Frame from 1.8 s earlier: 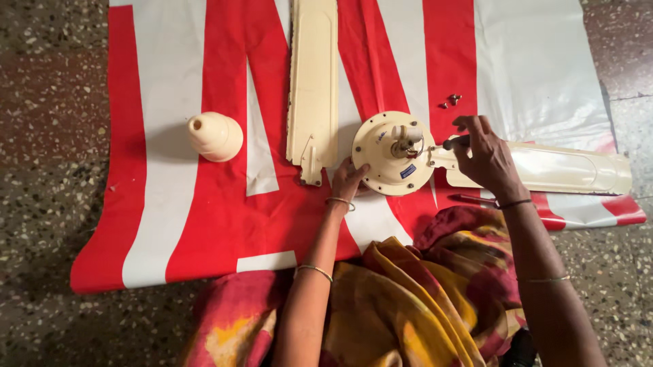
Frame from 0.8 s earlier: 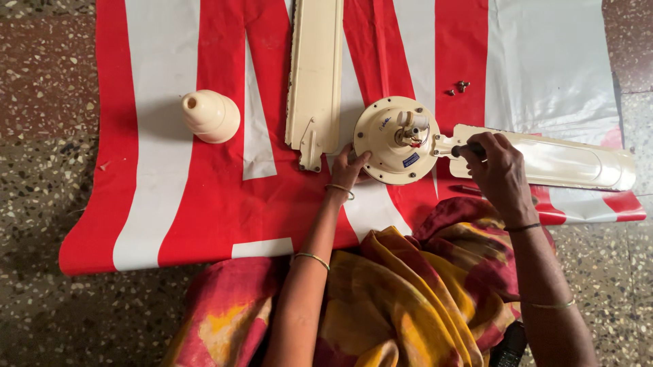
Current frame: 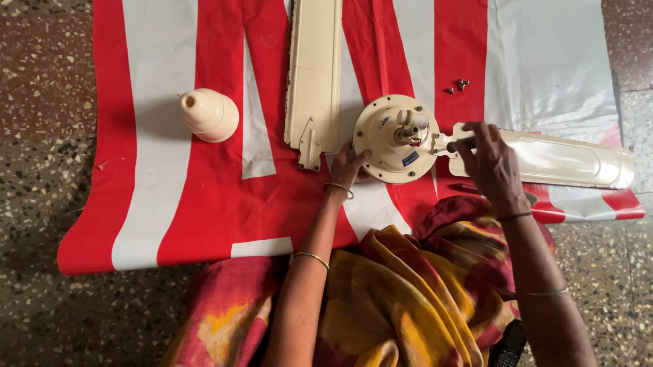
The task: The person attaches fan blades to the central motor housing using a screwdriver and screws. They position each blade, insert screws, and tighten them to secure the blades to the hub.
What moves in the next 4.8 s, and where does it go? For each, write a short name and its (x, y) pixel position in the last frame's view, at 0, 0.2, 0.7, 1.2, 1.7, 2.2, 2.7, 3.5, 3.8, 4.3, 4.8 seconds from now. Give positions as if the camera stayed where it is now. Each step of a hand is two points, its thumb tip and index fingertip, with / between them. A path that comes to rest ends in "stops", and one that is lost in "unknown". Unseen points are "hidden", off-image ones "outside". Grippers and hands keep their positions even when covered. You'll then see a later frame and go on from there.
black-handled screwdriver: (456, 146) (457, 143) (454, 143) (456, 146) (456, 138) (455, 135) (452, 134) (455, 133) (455, 132) (459, 136) (459, 139)
right hand: (454, 139)/(465, 123) (458, 143)/(475, 123) (452, 140)/(463, 132) (457, 139)/(469, 137) (459, 135)/(473, 134) (458, 133)/(472, 132) (459, 135)/(466, 112) (456, 132)/(462, 125) (453, 126)/(471, 121) (457, 136)/(470, 132) (464, 145)/(464, 126)

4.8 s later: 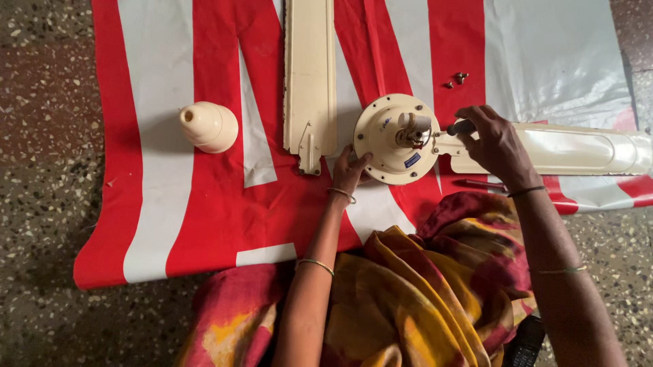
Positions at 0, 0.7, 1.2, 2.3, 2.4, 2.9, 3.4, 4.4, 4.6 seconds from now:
black-handled screwdriver: (455, 129) (466, 149) (467, 153) (462, 144) (463, 144) (456, 142) (452, 143) (461, 151) (458, 148)
right hand: (461, 135)/(459, 116) (464, 145)/(481, 151) (464, 149)/(480, 153) (460, 143)/(471, 135) (462, 145)/(472, 134) (457, 142)/(465, 134) (450, 134)/(467, 141) (464, 154)/(467, 148) (459, 148)/(463, 145)

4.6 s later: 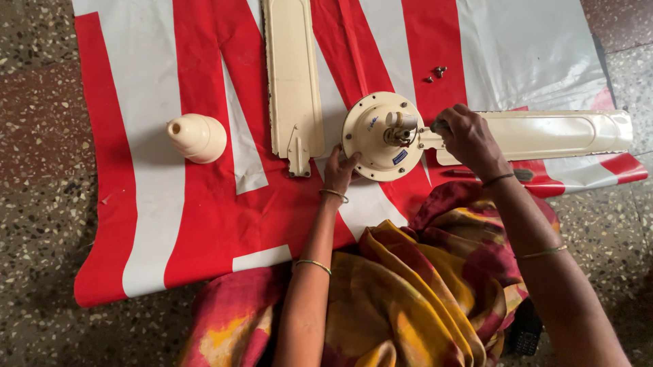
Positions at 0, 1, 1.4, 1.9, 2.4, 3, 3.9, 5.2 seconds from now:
black-handled screwdriver: (437, 126) (444, 148) (442, 148) (440, 146) (438, 146) (438, 145) (431, 141) (467, 173)
right hand: (438, 127)/(440, 124) (443, 148)/(450, 143) (442, 142)/(456, 144) (442, 152)/(454, 127) (444, 150)/(448, 135) (442, 154)/(448, 141) (431, 149)/(435, 142) (474, 178)/(469, 171)

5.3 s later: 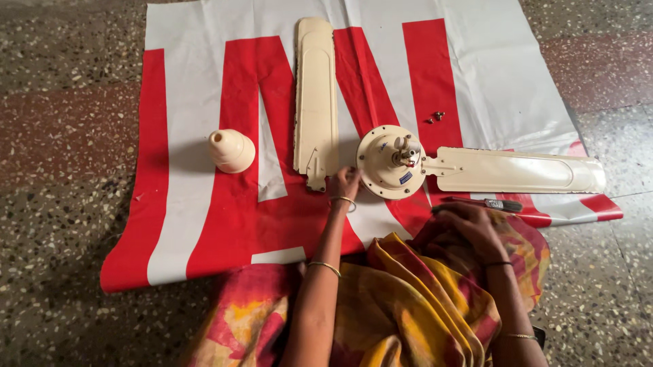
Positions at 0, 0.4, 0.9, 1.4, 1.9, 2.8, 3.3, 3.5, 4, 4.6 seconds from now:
black-handled screwdriver: (439, 209) (416, 215) (412, 215) (412, 214) (406, 212) (402, 210) (408, 201) (411, 198) (417, 189) (417, 189)
cream fan blade: (316, 99) (316, 99) (313, 100) (336, 83) (344, 47) (343, 60) (345, 55) (346, 53) (353, 51) (351, 57)
left hand: (362, 170)/(353, 170) (316, 173)/(287, 164) (299, 181)/(297, 179) (325, 138)/(325, 147) (353, 112)/(353, 109) (348, 125)/(346, 129) (350, 128)/(349, 130) (350, 123)/(349, 125) stops
right hand: (442, 216)/(438, 211) (418, 219)/(415, 214) (416, 220)/(414, 211) (416, 221)/(415, 212) (409, 216)/(410, 208) (405, 209)/(409, 201) (404, 152)/(415, 127) (402, 163)/(411, 140) (446, 165)/(445, 161) (421, 174)/(421, 170)

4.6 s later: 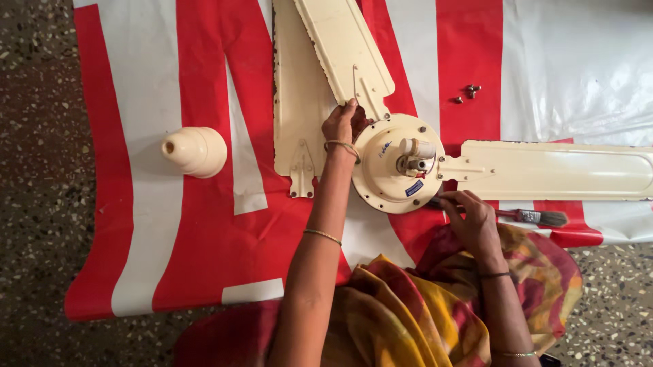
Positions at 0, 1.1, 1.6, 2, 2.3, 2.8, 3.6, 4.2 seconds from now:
cream fan blade: (346, 46) (346, 54) (345, 57) (345, 59) (346, 62) (342, 60) (344, 65) (343, 66)
small metal screw: (458, 100) (458, 100) (458, 100) (458, 100) (458, 100) (429, 106) (377, 118) (376, 119)
right hand: (442, 202)/(443, 194) (443, 192)/(443, 186) (445, 190)/(446, 184) (445, 190)/(445, 185) (473, 158)/(473, 152) (452, 105)/(447, 97) (382, 112)/(377, 110) (380, 115)/(375, 114)

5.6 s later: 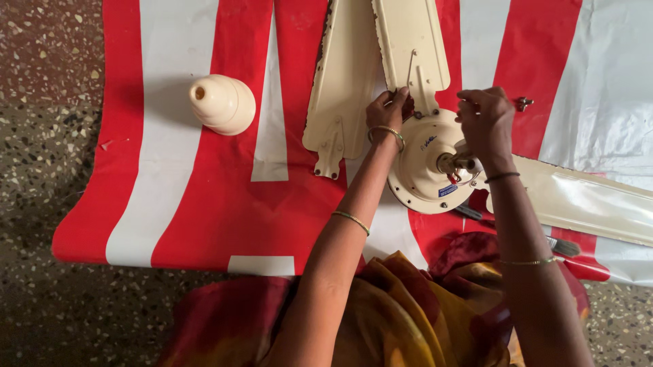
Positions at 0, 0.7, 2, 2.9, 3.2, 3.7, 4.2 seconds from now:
right hand: (465, 101)/(461, 95) (466, 126)/(463, 119) (474, 120)/(474, 114) (493, 144)/(493, 138) (486, 131)/(482, 127) stops

